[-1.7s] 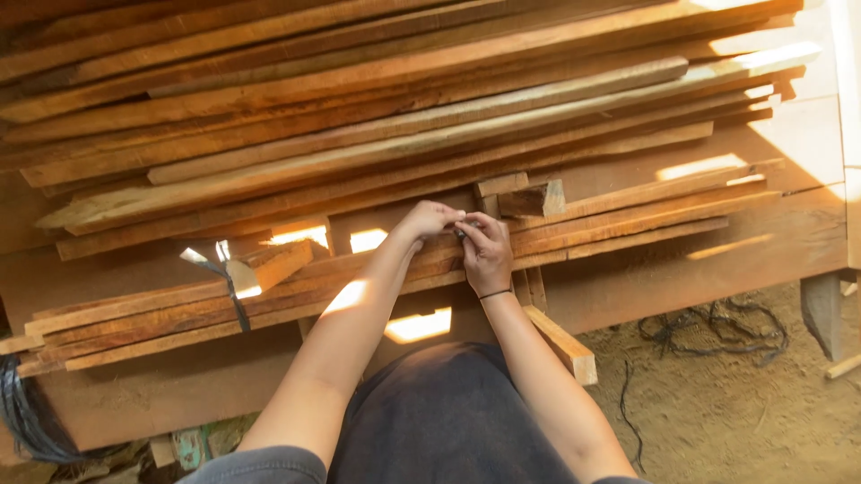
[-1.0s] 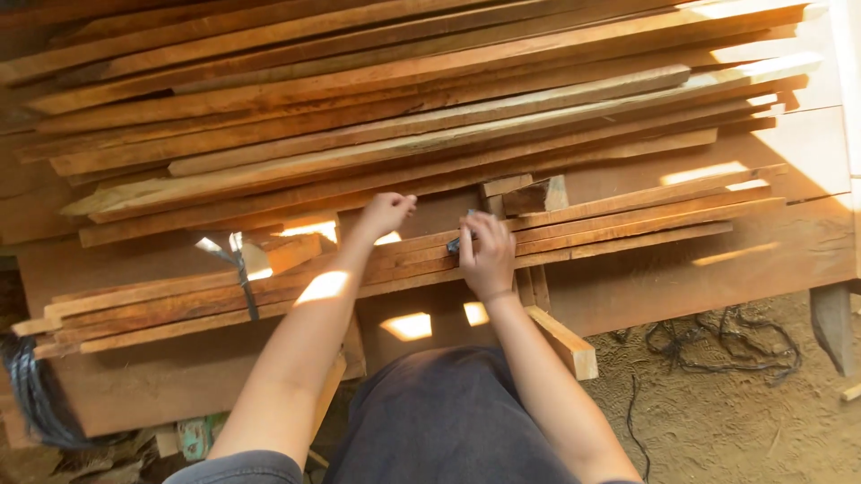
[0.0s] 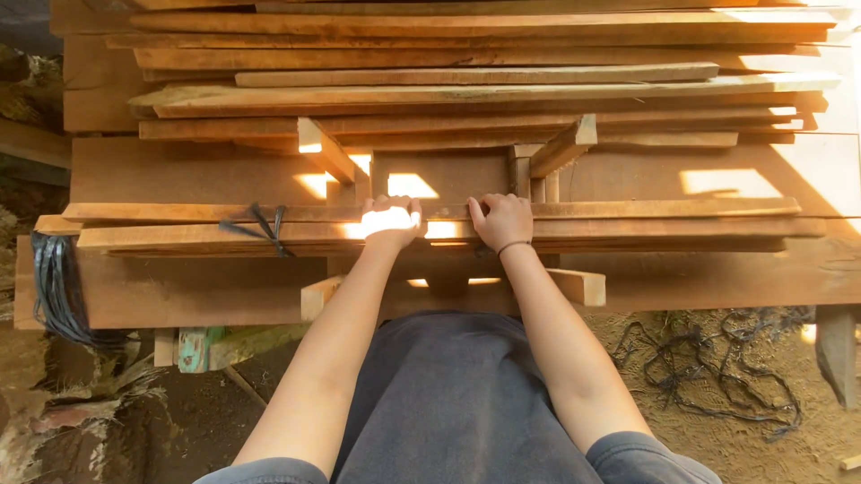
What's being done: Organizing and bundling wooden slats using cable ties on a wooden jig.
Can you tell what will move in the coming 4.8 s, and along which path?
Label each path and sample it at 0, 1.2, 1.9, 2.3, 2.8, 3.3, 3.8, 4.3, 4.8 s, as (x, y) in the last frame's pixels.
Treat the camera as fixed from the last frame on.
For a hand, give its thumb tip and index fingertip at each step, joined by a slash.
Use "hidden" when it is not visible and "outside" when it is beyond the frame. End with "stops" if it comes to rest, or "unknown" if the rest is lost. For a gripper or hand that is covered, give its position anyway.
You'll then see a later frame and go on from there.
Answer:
tied bundle of wooden slats: (441, 229) (412, 226) (411, 177) (409, 176) (411, 185) (422, 204) (429, 242) (412, 231) (404, 220)
left hand: (419, 202)/(409, 214) (363, 211)/(388, 224) (353, 186)/(378, 200) (357, 189)/(367, 209) (347, 177)/(368, 206) (367, 230)/(379, 231) (395, 238)/(397, 243) (390, 232)/(397, 246) (367, 237)/(394, 240)
right hand: (471, 202)/(482, 208) (411, 222)/(445, 239) (448, 224)/(442, 163) (429, 225)/(431, 168) (427, 157)/(460, 185) (441, 188)/(463, 201) (454, 230)/(461, 225) (422, 213)/(452, 206) (428, 239)/(444, 221)

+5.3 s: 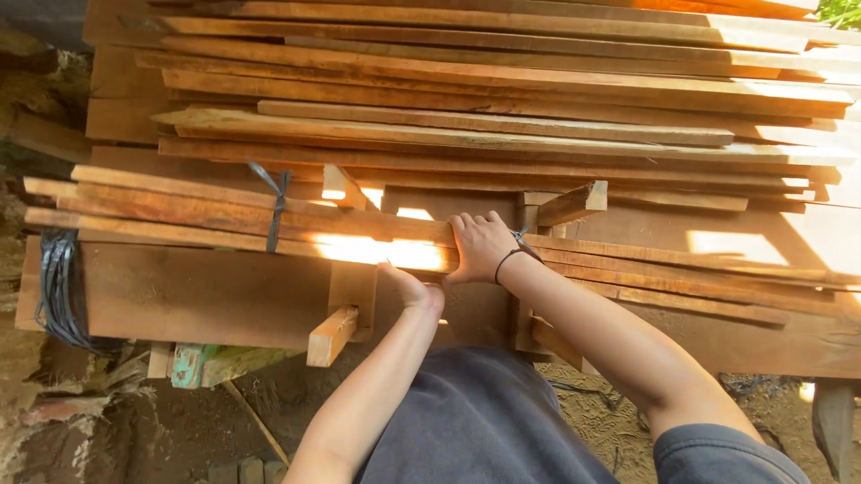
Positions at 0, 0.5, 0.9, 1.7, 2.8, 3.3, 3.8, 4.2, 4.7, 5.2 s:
tied bundle of wooden slats: (428, 245) (433, 237) (423, 239) (428, 240) (518, 230) (804, 278) outside outside outside outside
left hand: (379, 248)/(392, 250) (365, 248)/(384, 247) (360, 225)/(389, 246) (324, 203)/(358, 197) (394, 198)/(430, 178) (757, 198)/(769, 192) outside outside outside outside/(825, 192)
right hand: (450, 282)/(455, 223) (441, 266)/(442, 209) (427, 267)/(430, 211) (455, 181)/(477, 213) (631, 204)/(643, 232) outside outside outside outside/(836, 314) (856, 328)/outside

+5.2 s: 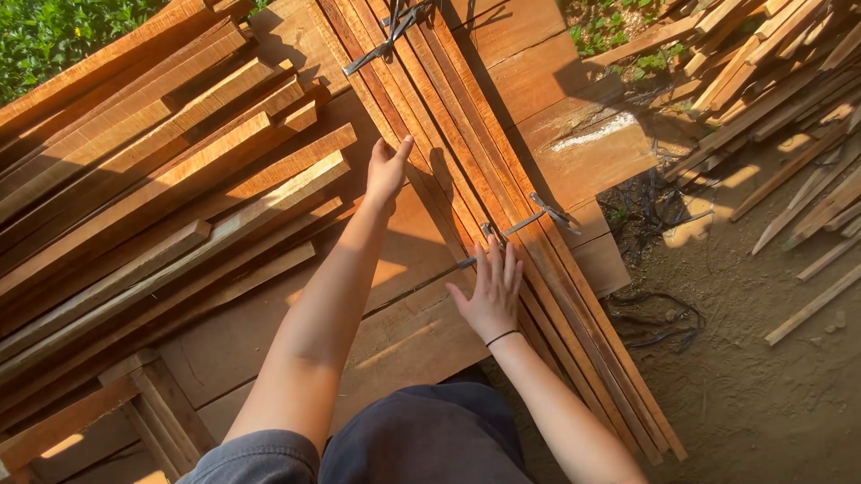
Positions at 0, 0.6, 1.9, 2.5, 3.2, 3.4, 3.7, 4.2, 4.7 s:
tied bundle of wooden slats: (441, 195) (428, 197) (143, 434) stops
left hand: (411, 137)/(380, 144) (420, 169)/(400, 167) outside outside outside outside outside outside outside
right hand: (447, 284)/(476, 244) (465, 290)/(475, 248) outside (1, 423)/(37, 404) (13, 409)/(41, 392) (13, 416)/(41, 397) (3, 417)/(34, 397) outside/(18, 424) outside

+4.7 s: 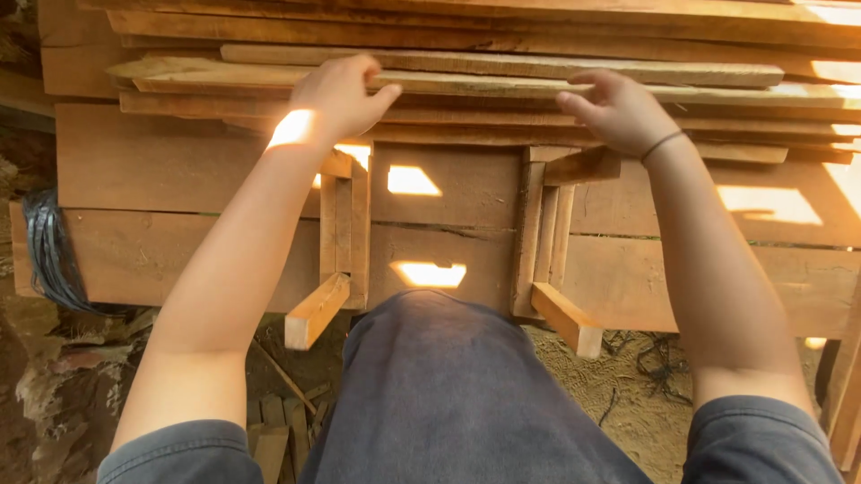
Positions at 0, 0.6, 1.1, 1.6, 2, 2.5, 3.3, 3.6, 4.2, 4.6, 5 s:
long orange-brown wooden slat: (498, 8) (491, 39) (481, 67) (464, 189) (461, 162) (428, 183) (441, 200) (446, 208) (440, 217) (438, 225) (438, 237)
left hand: (389, 91)/(371, 77) (411, 33)/(422, 14) (418, 100)/(397, 34) (425, 249)/(408, 216) (414, 200)/(420, 179) (412, 197)/(417, 187) (427, 211)/(415, 187) (427, 220)/(413, 203) (414, 235)/(406, 218) (423, 239)/(408, 219) (417, 253)/(404, 233)
right hand: (561, 100)/(567, 85) (574, 43)/(571, 16) (564, 95)/(569, 56) (516, 234)/(523, 193) (508, 202)/(503, 174) (479, 200)/(484, 193) (455, 221)/(479, 198) (457, 218)/(479, 206) (462, 241)/(476, 221) (456, 242)/(471, 220) (470, 253)/(473, 237)

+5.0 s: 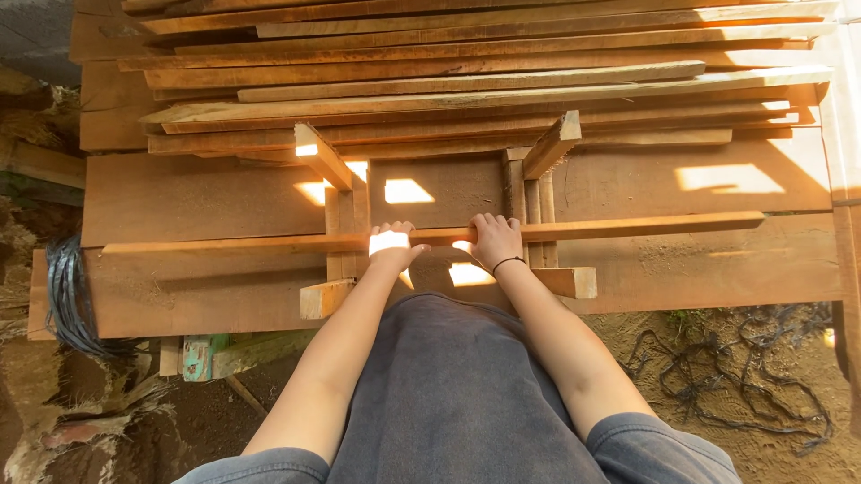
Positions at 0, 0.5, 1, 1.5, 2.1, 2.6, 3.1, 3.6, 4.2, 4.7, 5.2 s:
long orange-brown wooden slat: (441, 237) (439, 245) (443, 248) (443, 261) stops
left hand: (423, 248)/(410, 232) (422, 255)/(410, 242) (422, 252)/(412, 238) (415, 277)/(408, 262) (426, 265)/(410, 260) (424, 277)/(419, 263) (434, 271)/(415, 263) (442, 188)/(438, 177) (427, 105)/(408, 92) (417, 112)/(407, 85) (443, 111)/(425, 88)
right hand: (473, 242)/(473, 227) (466, 255)/(471, 239) (466, 254)/(473, 238) (464, 274)/(477, 255) (451, 263)/(473, 257) (460, 276)/(472, 261) (446, 263)/(459, 259) (446, 154)/(458, 151) (460, 90)/(484, 77) (472, 106)/(483, 92) (482, 109)/(483, 68)

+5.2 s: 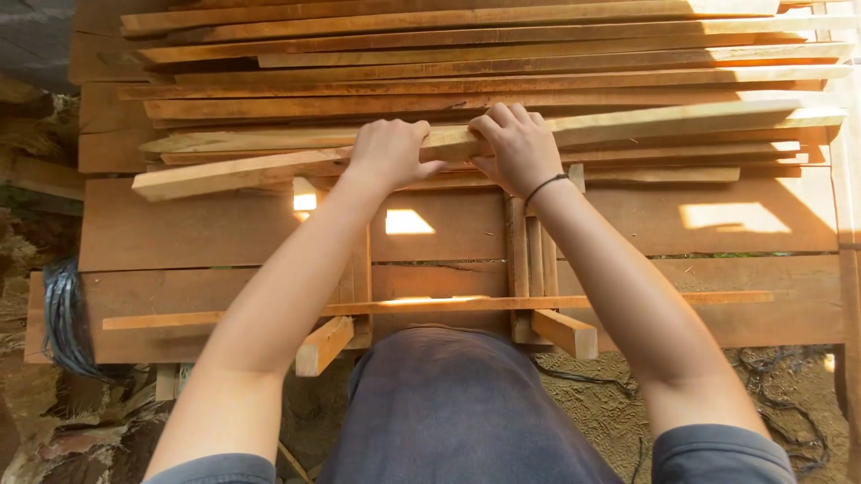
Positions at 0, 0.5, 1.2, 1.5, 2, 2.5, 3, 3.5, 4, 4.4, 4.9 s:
short pale wooden slat: (460, 138) (436, 241) (435, 233) (432, 236) (431, 252) (436, 264) (436, 270) (438, 289) (439, 293) stops
left hand: (436, 167)/(417, 142) (430, 257)/(416, 234) (415, 241)/(412, 227) (412, 247)/(410, 227) (419, 262)/(413, 242) (422, 275)/(410, 259) (420, 272)/(412, 260) (422, 301)/(405, 286) (418, 298)/(402, 294) (418, 297)/(403, 296) (419, 201)/(407, 185)
right hand: (477, 165)/(477, 126) (452, 251)/(457, 228) (434, 242)/(459, 231) (443, 228)/(448, 239) (429, 258)/(444, 247) (445, 274)/(451, 258) (442, 270)/(446, 258) (445, 300)/(456, 281) (448, 297)/(466, 291) (445, 297)/(454, 289) (447, 195)/(465, 179)

